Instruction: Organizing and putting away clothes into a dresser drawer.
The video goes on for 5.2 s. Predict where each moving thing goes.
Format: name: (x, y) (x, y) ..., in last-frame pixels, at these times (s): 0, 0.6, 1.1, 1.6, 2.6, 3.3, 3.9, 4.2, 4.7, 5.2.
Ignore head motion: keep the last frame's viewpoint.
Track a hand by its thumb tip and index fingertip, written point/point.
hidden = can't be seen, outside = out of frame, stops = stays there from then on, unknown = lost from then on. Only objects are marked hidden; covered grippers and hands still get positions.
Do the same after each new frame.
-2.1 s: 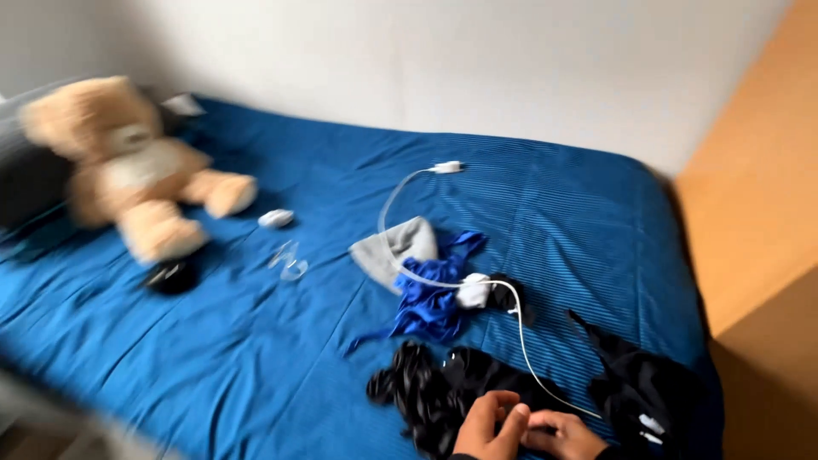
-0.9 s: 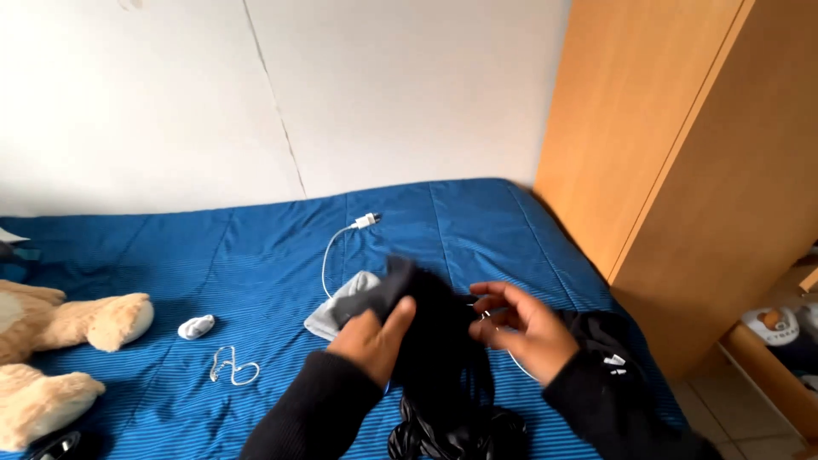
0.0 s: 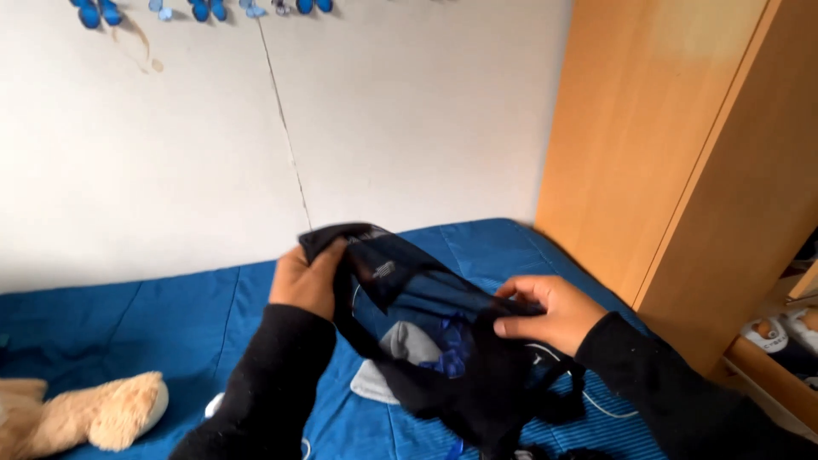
black mesh-panel garment: (454, 351) (342, 340) (319, 374) (442, 456) (438, 325) (472, 334) (403, 284) (385, 316) (458, 346) (427, 339)
left hand: (339, 245)/(359, 252) (166, 265)/(177, 255) (110, 310)/(126, 306) unknown
right hand: (498, 327)/(495, 313) (481, 303)/(496, 315) (471, 313)/(475, 309) (429, 426)/(421, 415) (500, 211)/(483, 160) (484, 235)/(459, 182) (576, 219)/(562, 208) (540, 221)/(540, 230) (490, 283)/(459, 256) (510, 456)/(492, 424)

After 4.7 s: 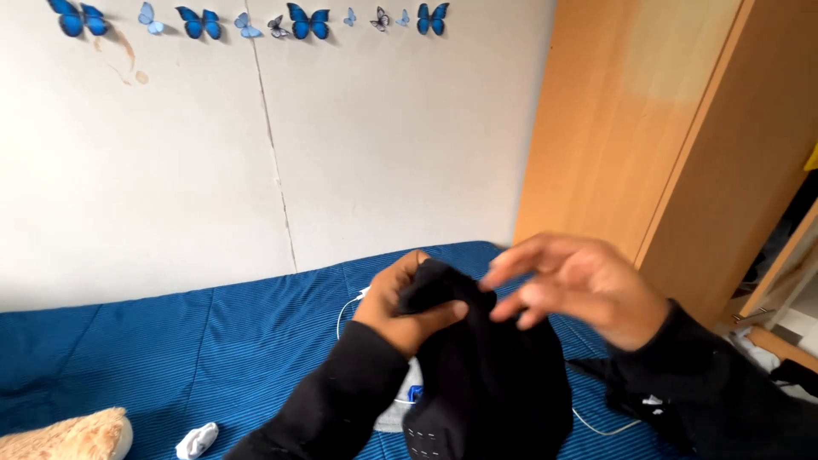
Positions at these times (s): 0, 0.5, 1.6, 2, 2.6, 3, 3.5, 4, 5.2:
black mesh-panel garment: (488, 371) (434, 364) (756, 459) outside outside outside outside outside outside
left hand: (461, 312)/(448, 290) (416, 281)/(401, 249) (723, 429)/(714, 426) outside outside outside outside outside (814, 366)/(803, 329)
right hand: (525, 306)/(486, 280) outside/(494, 448) outside outside outside outside outside outside outside

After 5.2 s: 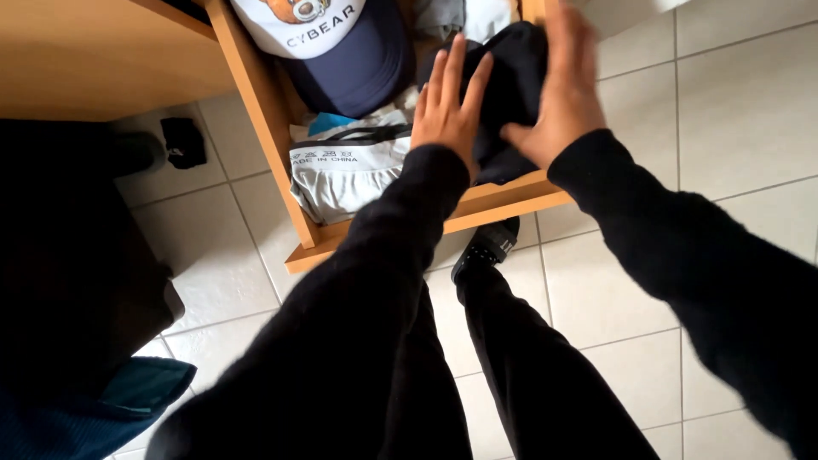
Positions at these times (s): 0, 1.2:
black mesh-panel garment: (501, 102) (575, 257)
left hand: (462, 140)/(481, 52) outside/(255, 428)
right hand: (504, 130)/(555, 16) (567, 404)/(528, 248)

